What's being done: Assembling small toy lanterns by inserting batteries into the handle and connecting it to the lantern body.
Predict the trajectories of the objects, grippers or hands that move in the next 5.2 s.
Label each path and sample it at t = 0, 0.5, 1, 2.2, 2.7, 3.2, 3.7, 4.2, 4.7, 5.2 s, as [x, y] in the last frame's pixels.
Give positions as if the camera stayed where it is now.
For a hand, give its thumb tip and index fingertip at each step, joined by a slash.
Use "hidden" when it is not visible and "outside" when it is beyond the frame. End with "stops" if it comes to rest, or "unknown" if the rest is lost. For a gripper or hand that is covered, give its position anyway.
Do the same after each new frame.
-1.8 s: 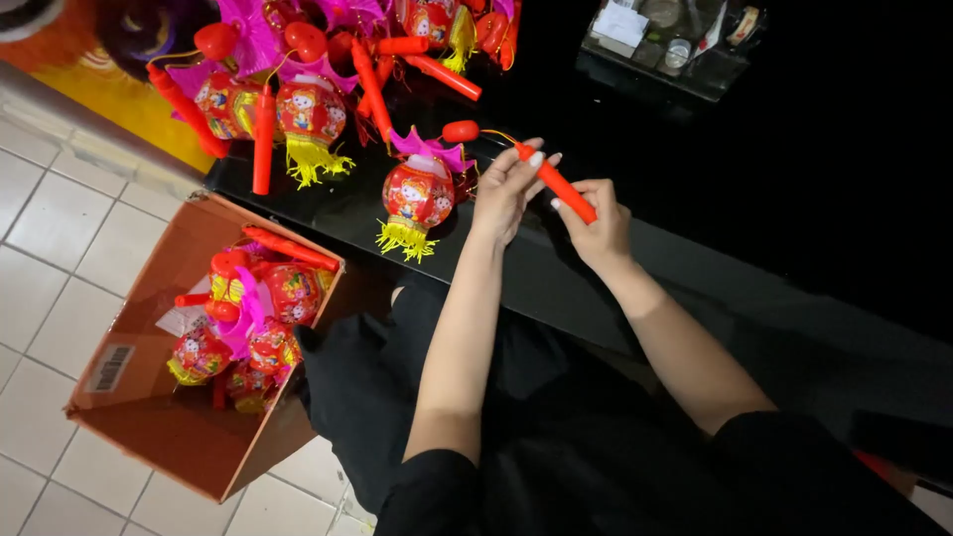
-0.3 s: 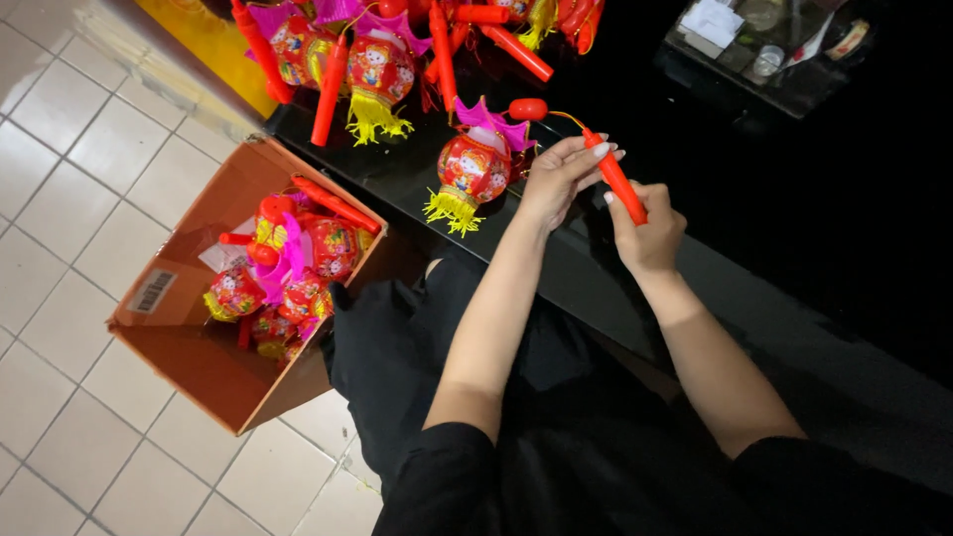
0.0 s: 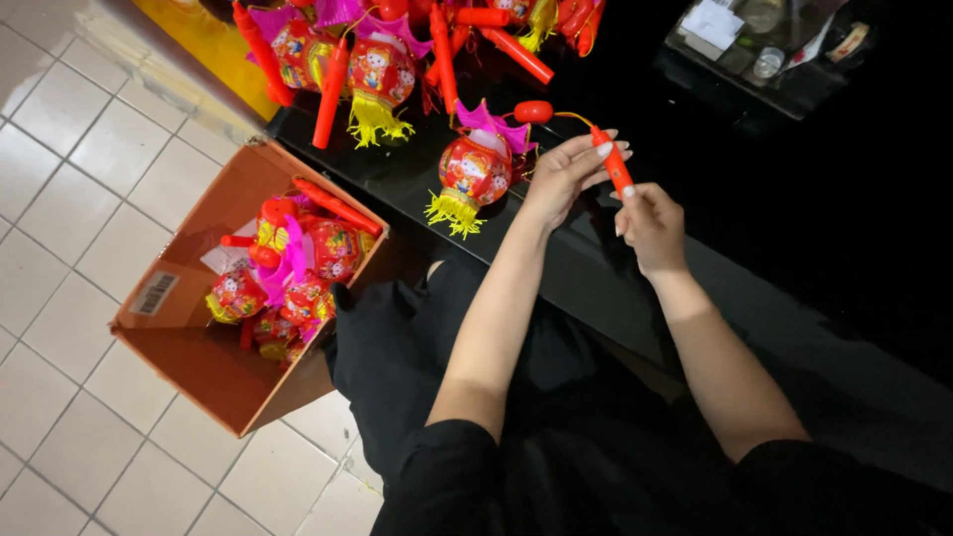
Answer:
red tube lantern handle: [616, 171] [620, 174] [625, 181] [618, 178] [620, 189] [619, 182] [617, 189] [624, 199] stops
left hand: [614, 145]/[617, 132] [615, 151]/[612, 132] [619, 149]/[615, 127] [613, 155]/[616, 131] [613, 159]/[616, 134] [613, 158]/[614, 130] [619, 164]/[617, 142] [622, 166]/[619, 140] [626, 169]/[627, 141] [633, 168]/[636, 139]
right hand: [628, 183]/[616, 194] [627, 191]/[629, 192] [618, 191]/[635, 180] [614, 193]/[622, 184] [609, 200]/[621, 180] [609, 194]/[623, 179] [606, 198]/[622, 182] [634, 176]/[614, 184] [644, 175]/[606, 207] [648, 169]/[618, 215]

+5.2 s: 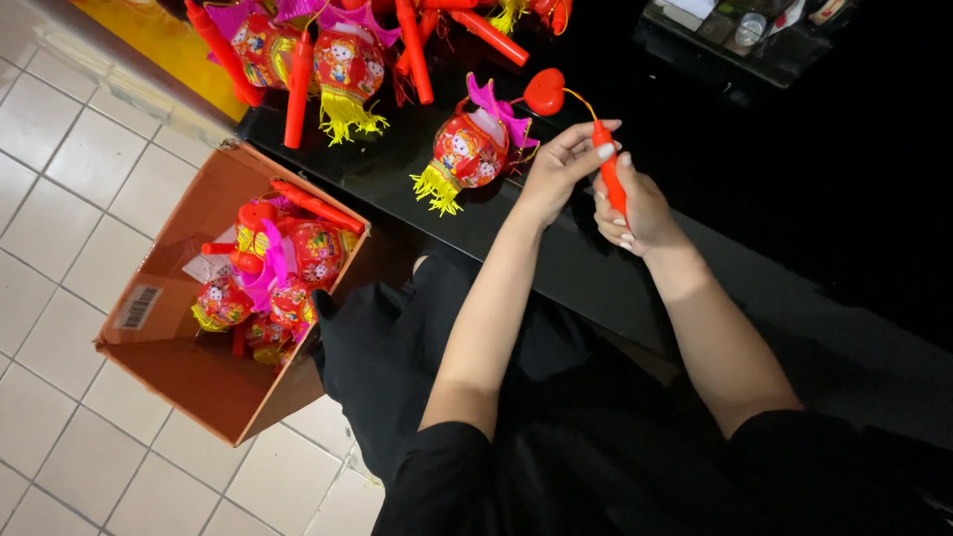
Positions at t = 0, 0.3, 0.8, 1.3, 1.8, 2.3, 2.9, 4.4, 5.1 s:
red toy lantern with pink top and yellow tassel: [471, 149] [471, 149] [494, 130] [517, 150] [553, 171] [561, 171] [565, 174] [571, 172] [585, 200]
red tube lantern handle: [612, 176] [617, 173] [620, 162] [629, 163] [631, 158] [623, 168] [625, 169] [607, 179] [642, 188]
left hand: [613, 148]/[615, 118] [611, 146]/[623, 115] [524, 145]/[463, 86] [518, 135]/[497, 123] [520, 157]/[541, 149] [533, 171]/[546, 151] [537, 172]/[549, 153] [545, 171]/[545, 168] [572, 217]/[557, 146]
right hand: [630, 148]/[602, 198] [631, 150]/[601, 188] [630, 146]/[605, 168] [643, 138]/[607, 153] [648, 143]/[611, 159] [637, 146]/[605, 163] [637, 148]/[608, 173] [608, 173]/[594, 161] [625, 195]/[627, 208]

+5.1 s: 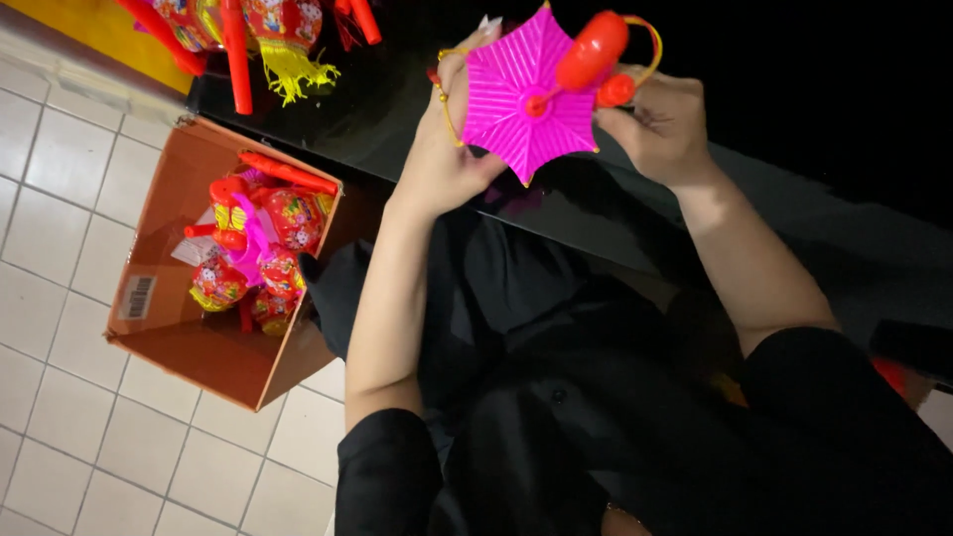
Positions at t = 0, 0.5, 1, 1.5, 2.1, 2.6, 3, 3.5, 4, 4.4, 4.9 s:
red toy lantern with pink top and yellow tassel: [529, 101] [536, 126] [490, 103] [472, 97] [436, 107] stops
red tube lantern handle: [615, 92] [605, 126] [592, 86] [596, 82] [585, 67] [581, 66] [578, 71] [578, 69] [583, 66] [583, 71] [584, 77]
left hand: [541, 136]/[511, 55] [521, 152]/[506, 158] [496, 116]/[464, 74] [450, 85]/[432, 70] [558, 30]/[560, 19] [536, 44]/[540, 25] [526, 42]/[538, 29] [531, 41]/[541, 27] [534, 39]/[544, 25] [532, 40]/[542, 27] [532, 47]/[542, 34]
right hand: [598, 104]/[601, 118] [602, 166]/[607, 152] [590, 97]/[581, 67] [601, 58]/[579, 96] [599, 74]/[584, 74] [615, 70]/[612, 103] [610, 82]/[607, 107] [605, 80]/[606, 94] [613, 71]/[607, 94] [602, 77]/[606, 102] [596, 90]/[606, 86]

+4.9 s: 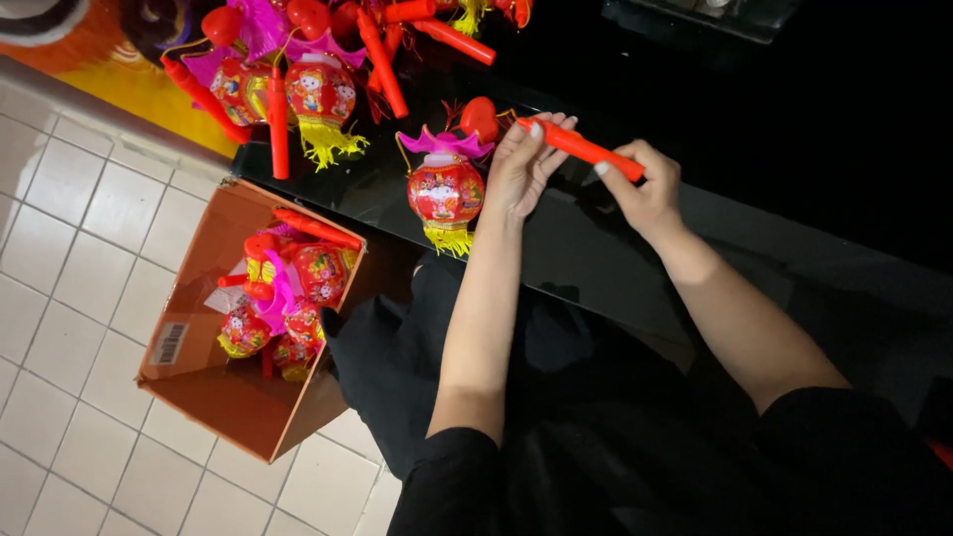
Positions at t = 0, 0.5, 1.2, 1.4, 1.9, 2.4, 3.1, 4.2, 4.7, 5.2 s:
red tube lantern handle: [588, 152] [593, 152] [564, 204] [575, 131] [645, 68] [561, 144] [597, 122] [586, 172] stops
blue and white battery: hidden hidden [544, 150] [552, 161] [546, 160] [561, 142] [583, 114] [592, 122] stops
blue and white battery: hidden hidden hidden [566, 180] [559, 156] hidden hidden [606, 117] stops
left hand: [539, 126]/[548, 114] [549, 123]/[566, 112] [527, 104]/[548, 114] [552, 111]/[581, 119] [539, 112]/[560, 116] [539, 111]/[563, 106] [553, 126]/[562, 110] [548, 133]/[559, 123] stops
right hand: [600, 163]/[610, 160] [596, 163]/[614, 153] [568, 202]/[558, 195] [569, 129]/[579, 120] [656, 45]/[655, 37] [558, 160]/[561, 122] [583, 130]/[609, 92] [592, 197]/[593, 190] [592, 191]/[596, 189] [589, 186]/[603, 178]

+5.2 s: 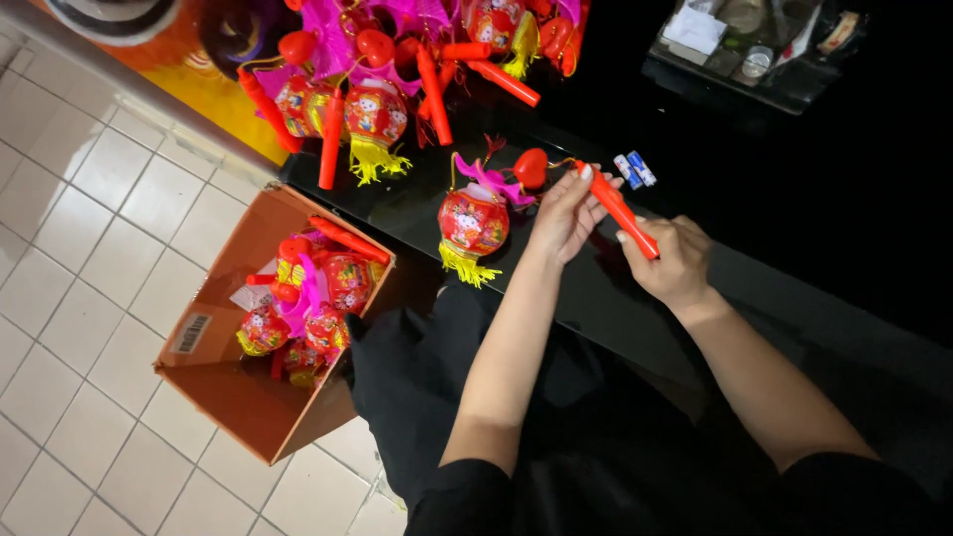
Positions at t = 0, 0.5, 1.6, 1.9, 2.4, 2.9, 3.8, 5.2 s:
left hand: [589, 173]/[599, 167] [592, 168]/[604, 159] [605, 176]/[609, 156] [602, 174]/[606, 168] [604, 176]/[607, 166] [594, 171]/[600, 170] [600, 170]/[609, 157] [608, 178]/[610, 152]
right hand: [622, 230]/[636, 224] [626, 224]/[632, 209] [628, 220]/[640, 208] [629, 223]/[645, 208] [630, 225]/[647, 211] [628, 220]/[636, 218] [629, 223]/[645, 212] [647, 208]/[628, 225]

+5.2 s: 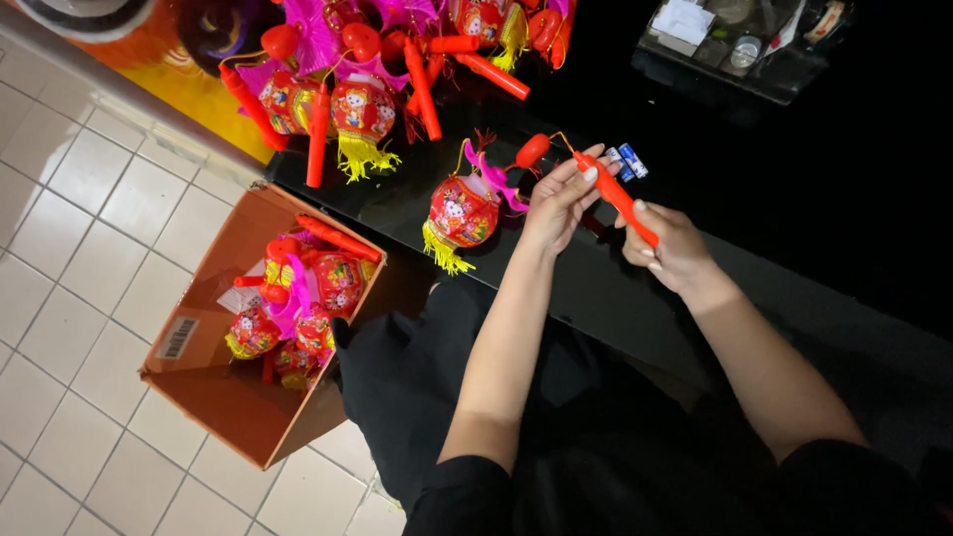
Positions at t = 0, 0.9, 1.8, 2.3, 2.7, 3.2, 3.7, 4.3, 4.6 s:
left hand: [598, 172]/[599, 146] [595, 167]/[593, 154] [592, 166]/[600, 148] [578, 166]/[586, 151] [579, 161]/[590, 147] [586, 164]/[596, 149] [591, 165]/[598, 149] [583, 166]/[594, 147] [574, 164]/[582, 152]
right hand: [637, 201]/[618, 219] [616, 214]/[621, 205] [645, 199]/[631, 220] [630, 219]/[644, 198] [619, 213]/[633, 200] [622, 221]/[638, 212] [624, 220]/[640, 214] [622, 220]/[633, 224] [617, 215]/[627, 206]

